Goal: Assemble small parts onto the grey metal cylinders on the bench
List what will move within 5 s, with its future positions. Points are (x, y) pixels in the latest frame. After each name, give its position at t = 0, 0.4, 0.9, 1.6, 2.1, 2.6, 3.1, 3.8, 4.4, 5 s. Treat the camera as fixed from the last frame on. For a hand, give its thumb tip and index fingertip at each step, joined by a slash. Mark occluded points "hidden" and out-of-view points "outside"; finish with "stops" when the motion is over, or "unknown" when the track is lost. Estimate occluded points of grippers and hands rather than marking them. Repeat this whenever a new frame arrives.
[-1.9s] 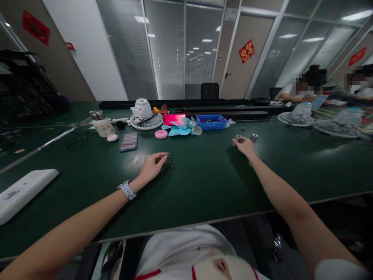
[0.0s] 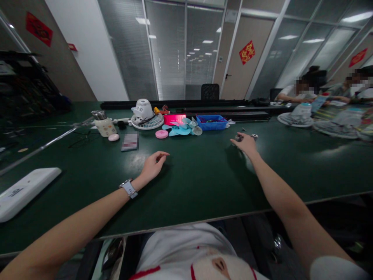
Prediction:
grey metal cylinder: (238, 139) (195, 152) (184, 162) (238, 139) (235, 140) (235, 140) (235, 140) (235, 140) (213, 149) (184, 161)
small dark metal part: (220, 141) (206, 147) (184, 157) (175, 163) (203, 145) (228, 129) (236, 133) (235, 133) (213, 143) (183, 157)
left hand: (165, 156)/(168, 155) (175, 159)/(177, 154) (181, 157)/(183, 155) (174, 160)/(174, 156) (168, 156)/(169, 154) (169, 157)/(170, 155) (169, 158)/(170, 155) (169, 158)/(170, 155) (169, 158)/(170, 155) (181, 158)/(183, 155)
right hand: (233, 139)/(239, 133) (194, 155)/(196, 137) (180, 171)/(178, 150) (233, 140)/(240, 131) (178, 174)/(170, 167) (229, 132)/(225, 128) (239, 134)/(237, 130) (237, 134)/(233, 130) unknown

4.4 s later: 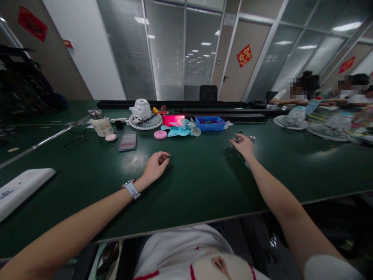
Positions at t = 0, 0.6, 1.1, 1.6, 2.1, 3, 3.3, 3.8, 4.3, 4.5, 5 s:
grey metal cylinder: (212, 150) (183, 162) (182, 161) (233, 137) (233, 141) (233, 141) (233, 141) (233, 141) (233, 141) (233, 141) (229, 141)
small dark metal part: (212, 144) (183, 158) (179, 151) (172, 164) (172, 164) (236, 134) (235, 134) (236, 136) (235, 136) (235, 135) (218, 143)
left hand: (168, 159)/(169, 156) (181, 159)/(183, 156) (178, 153)/(179, 153) (169, 156)/(169, 154) (162, 154)/(160, 151) (164, 156)/(162, 153) (164, 156)/(162, 153) (164, 156)/(163, 153) (164, 156)/(163, 153) (165, 156)/(163, 153) (169, 156)/(169, 153)

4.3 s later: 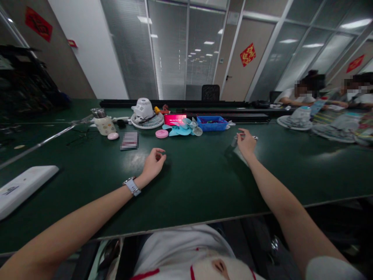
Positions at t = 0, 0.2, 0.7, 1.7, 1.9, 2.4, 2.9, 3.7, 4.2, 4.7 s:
grey metal cylinder: (234, 142) (234, 142) (231, 141) (192, 153) (230, 135) (238, 142) stops
small dark metal part: (237, 135) (237, 135) (220, 143) (173, 165) (171, 165) (171, 165) (178, 164) (239, 133) (241, 133) hidden
left hand: (165, 155)/(164, 152) (165, 155)/(164, 152) (170, 156)/(170, 152) (172, 164)/(172, 164) (169, 158)/(171, 157) (160, 154)/(165, 153) (161, 155)/(166, 155) stops
right hand: (239, 134)/(239, 129) (239, 135)/(237, 132) (225, 139)/(229, 137) (191, 153)/(191, 146) (225, 135)/(228, 133) (203, 148)/(204, 137) (182, 162)/(178, 161) (242, 133)/(240, 131) (243, 133)/(243, 131) (238, 137)/(243, 133)

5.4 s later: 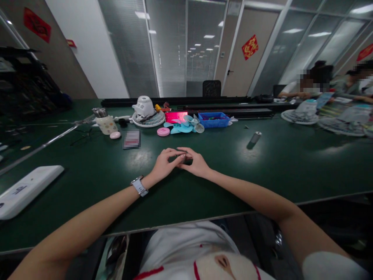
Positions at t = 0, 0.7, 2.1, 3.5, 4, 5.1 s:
grey metal cylinder: (184, 159) (209, 137) (239, 138) (239, 136) (184, 161) (240, 137)
small dark metal part: hidden hidden (241, 124) hidden hidden (175, 160)
right hand: (176, 167)/(176, 148) (204, 141)/(208, 129) (241, 126)/(240, 121) (233, 136)/(240, 129) (180, 167)/(179, 146) (233, 136)/(243, 127)

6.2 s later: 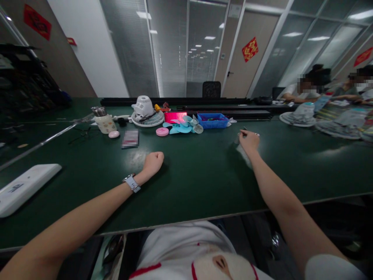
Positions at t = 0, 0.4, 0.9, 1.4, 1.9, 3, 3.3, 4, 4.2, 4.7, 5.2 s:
grey metal cylinder: (238, 139) (238, 139) (238, 137) (181, 160) (194, 147) (237, 138) stops
small dark metal part: (240, 131) (240, 130) (221, 139) (200, 149) (176, 161) (170, 165) (214, 132) (237, 130) stops
left hand: (161, 155)/(159, 162) (161, 155)/(159, 162) (162, 155)/(161, 162) (180, 156)/(182, 155) (174, 160)/(173, 158) (164, 151)/(162, 149) stops
right hand: (242, 133)/(241, 130) (242, 132)/(241, 130) (233, 137)/(239, 132) (177, 166)/(175, 150) (192, 150)/(195, 135) (176, 166)/(167, 167) (215, 136)/(212, 131) (239, 130)/(236, 127) stops

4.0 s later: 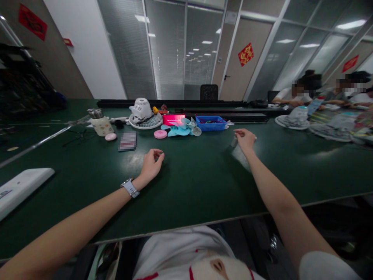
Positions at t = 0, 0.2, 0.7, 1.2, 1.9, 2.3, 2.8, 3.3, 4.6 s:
grey metal cylinder: (234, 141) (234, 141) (234, 141) (234, 141) (234, 141) (234, 141) (234, 141) (235, 141) (194, 154)
small dark metal part: (235, 133) (235, 132) (233, 133) (235, 134) (237, 135) (237, 135) (237, 134) hidden (172, 167)
left hand: (163, 154)/(162, 153) (163, 154)/(162, 153) (164, 155)/(162, 152) (164, 155)/(162, 153) (164, 155)/(162, 152) (164, 156)/(162, 153) (164, 156)/(162, 153) (165, 156)/(162, 153) (172, 162)/(172, 162)
right hand: (236, 133)/(234, 130) (236, 133)/(234, 131) (236, 135)/(232, 131) (237, 135)/(234, 131) (231, 137)/(237, 131) (239, 133)/(238, 135) (238, 132)/(238, 134) (232, 138)/(235, 136) (191, 154)/(192, 148)

